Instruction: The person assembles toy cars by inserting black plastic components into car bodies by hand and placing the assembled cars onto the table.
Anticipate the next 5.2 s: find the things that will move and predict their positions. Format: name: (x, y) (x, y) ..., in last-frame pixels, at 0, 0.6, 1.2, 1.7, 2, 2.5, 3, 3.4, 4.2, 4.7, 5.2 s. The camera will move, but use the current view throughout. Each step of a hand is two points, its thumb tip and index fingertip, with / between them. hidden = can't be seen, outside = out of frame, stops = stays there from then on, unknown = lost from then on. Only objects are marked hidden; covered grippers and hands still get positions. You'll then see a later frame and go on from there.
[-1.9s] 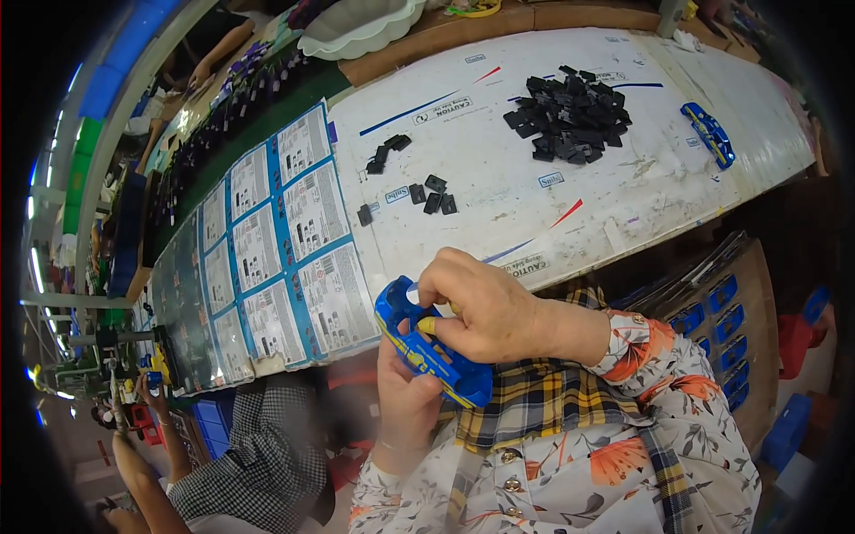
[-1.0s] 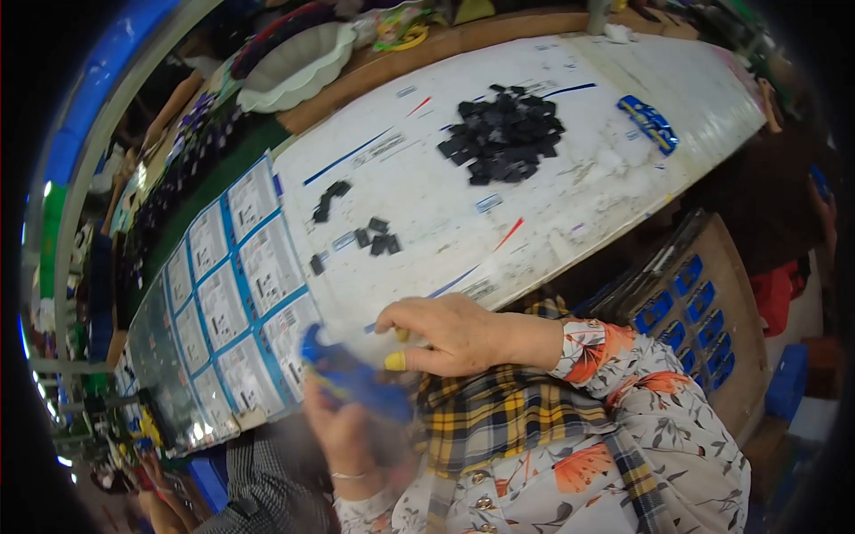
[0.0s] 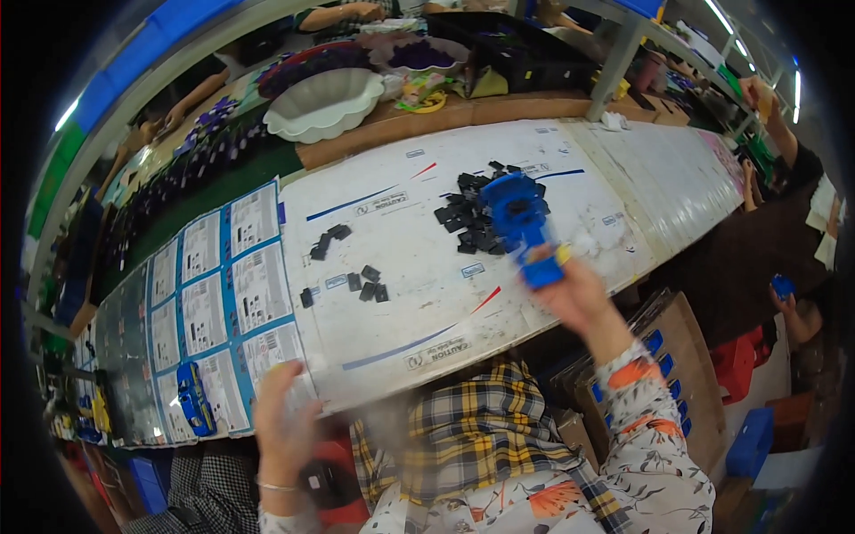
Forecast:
blue toy car body: (521, 227) (309, 404) (305, 386) (320, 368) (327, 366) (324, 367) (356, 399) (363, 447) (377, 448) (381, 444) (387, 394)
small black plastic piece: hidden hidden hidden hidden hidden hidden (414, 327) (387, 422) hidden hidden hidden
left hand: (312, 408)/(293, 366) (322, 437)/(315, 383) (311, 407)/(300, 372) (320, 394)/(310, 359) (327, 389)/(315, 355) (325, 388)/(315, 358) (373, 436)/(338, 370) (397, 456)/(345, 419) (384, 466)/(354, 429) (398, 447)/(363, 397) (409, 430)/(366, 375)
right hand: (560, 250)/(539, 251) (383, 320)/(376, 304) (391, 289)/(382, 276) (393, 283)/(384, 274) (395, 283)/(385, 271) (394, 281)/(387, 269) (421, 322)/(411, 311) (410, 411)/(395, 406) (418, 464)/(405, 464) (414, 456)/(414, 456) (436, 361)/(428, 343)

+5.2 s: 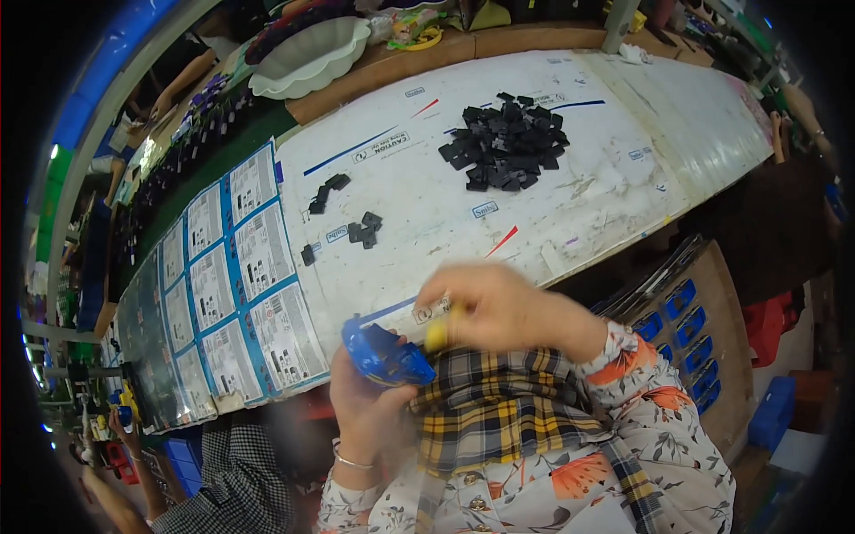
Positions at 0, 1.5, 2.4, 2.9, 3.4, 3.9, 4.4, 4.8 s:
blue toy car body: (387, 354) (381, 363) (388, 369) (390, 393) (390, 388) (389, 382) stops
small black plastic piece: hidden (453, 256) hidden hidden hidden hidden hidden (381, 359)
left hand: (420, 390)/(372, 331) (393, 394)/(372, 338) (378, 390)/(391, 340) (411, 434)/(373, 350) (397, 422)/(376, 347) (363, 395)/(388, 348) (366, 396)/(387, 344) (365, 404)/(383, 346)
right hand: (446, 314)/(435, 293) (472, 260)/(449, 257) (391, 344)/(385, 346) (401, 380)/(386, 350) (412, 370)/(395, 355) (401, 350)/(399, 342) (407, 345)/(398, 339) (409, 351)/(400, 351)

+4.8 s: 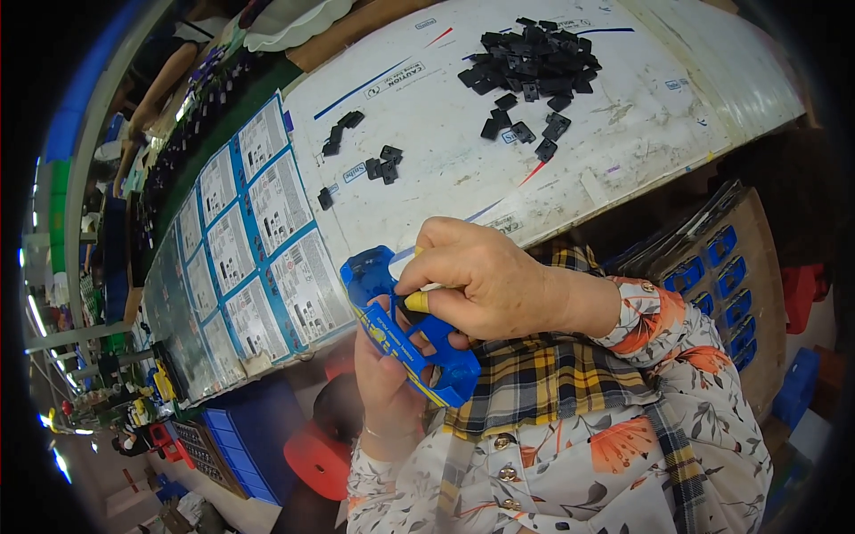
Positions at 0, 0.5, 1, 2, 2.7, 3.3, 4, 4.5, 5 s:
blue toy car body: (407, 330) (417, 334) (418, 341) (421, 343) (290, 299) (229, 292) stops
small black plastic piece: (405, 304) (421, 314) (423, 316) hidden hidden hidden hidden hidden hidden
left hand: (386, 357)/(406, 290) (427, 374)/(397, 293) (439, 388)/(401, 297) (437, 390)/(390, 301) (305, 316)/(267, 283) (248, 296)/(220, 300) (349, 268)/(333, 253) (338, 268)/(330, 256) (346, 267)/(335, 257)
right hand: (436, 294)/(426, 294) (444, 320)/(418, 300) (448, 328)/(421, 285) (421, 322)/(424, 310) (475, 232)/(474, 222) (481, 222)/(482, 214) (479, 216)/(482, 210) (485, 218)/(485, 211) (483, 223)/(484, 215)

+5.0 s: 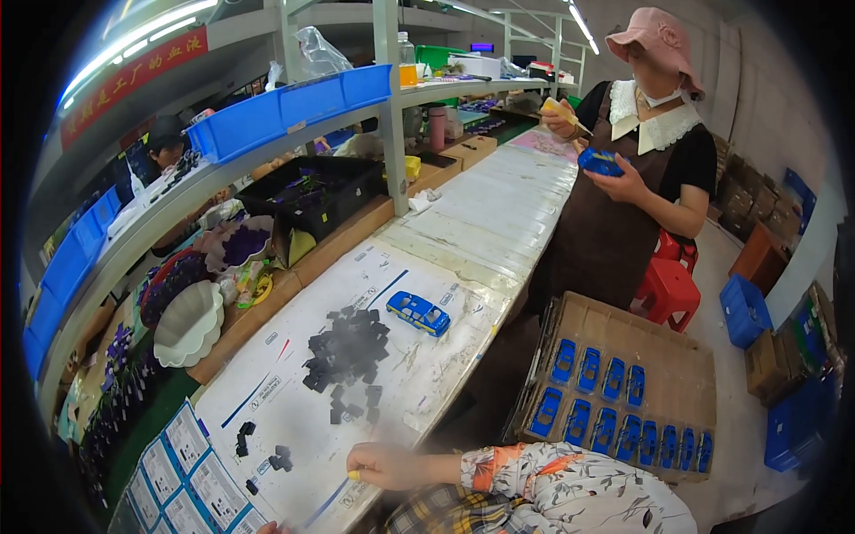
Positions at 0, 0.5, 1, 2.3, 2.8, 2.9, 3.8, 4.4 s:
blue toy car body: (418, 314) (418, 314) (418, 314) (327, 505) outside outside outside outside
left hand: (286, 529)/(275, 524) (286, 528)/(276, 524) (286, 533)/(277, 527) outside/(309, 503) outside/(257, 527) outside/(258, 529) outside/(266, 529) outside/(271, 527)
right hand: (359, 475)/(357, 470) (359, 475)/(356, 472) (367, 467)/(363, 462) (356, 462)/(345, 484) (351, 500)/(358, 493) (352, 500)/(359, 494) (364, 492)/(363, 491) (304, 440)/(285, 444)

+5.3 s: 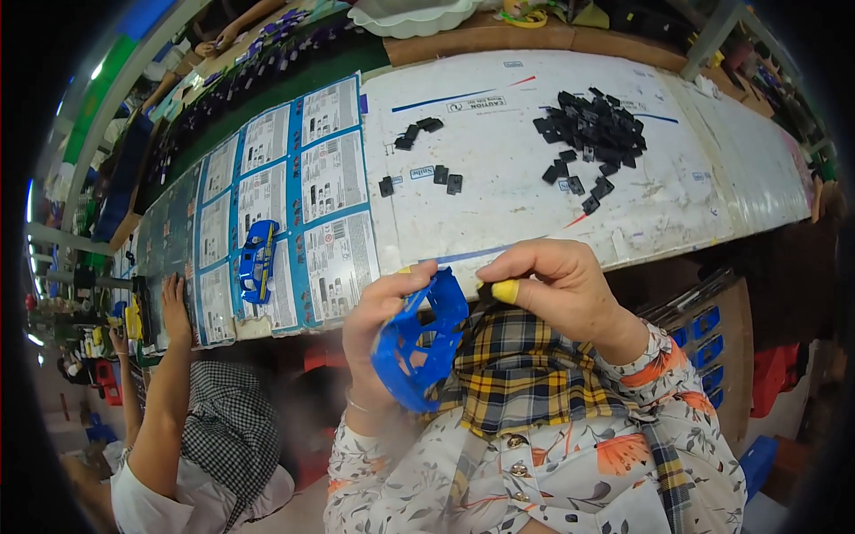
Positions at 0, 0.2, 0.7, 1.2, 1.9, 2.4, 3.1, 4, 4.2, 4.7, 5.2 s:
blue toy car body: (419, 339) (446, 361) (459, 358) (448, 358) (461, 308) (441, 298) (441, 307) (456, 308) (456, 311) (459, 307) (478, 317)
small black plastic piece: (590, 204) (590, 204) (590, 204) (590, 204) (590, 204) (590, 204) (594, 210) (462, 284) hidden hidden hidden
left hand: (443, 363)/(404, 298) (460, 383)/(431, 341) (476, 382)/(436, 347) (475, 389)/(427, 339) (495, 344)/(446, 270) (430, 328)/(418, 273) (400, 319)/(433, 274) (437, 317)/(454, 287) (441, 316)/(456, 287) (455, 328)/(449, 282) (487, 337)/(469, 280)
right hand: (503, 285)/(484, 273) (496, 332)/(478, 328) (495, 361)/(485, 363) (496, 393)/(497, 386) (489, 348)/(493, 332) (635, 219)/(627, 207) (600, 216)/(594, 207) (476, 279)/(469, 274) (466, 288)/(458, 286) (470, 291)/(460, 286) (491, 289)/(478, 287)

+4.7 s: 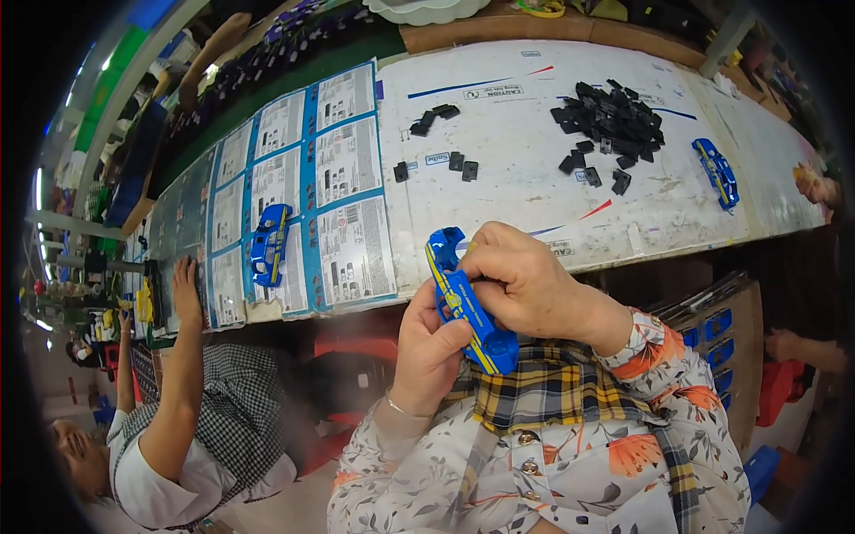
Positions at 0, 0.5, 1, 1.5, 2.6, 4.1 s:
blue toy car body: (468, 302) (497, 304) (463, 326) (479, 331) (322, 275) (311, 277)
left hand: (462, 323)/(459, 275) (495, 333)/(479, 274) (480, 379)/(450, 285) (499, 381)/(462, 297) (323, 287)/(301, 257) (307, 284)/(292, 261)
right hand: (480, 285)/(469, 280) (502, 284)/(488, 281) (477, 309)/(478, 293) (481, 320)/(497, 306) (474, 184)/(450, 174) (547, 271)/(548, 275)

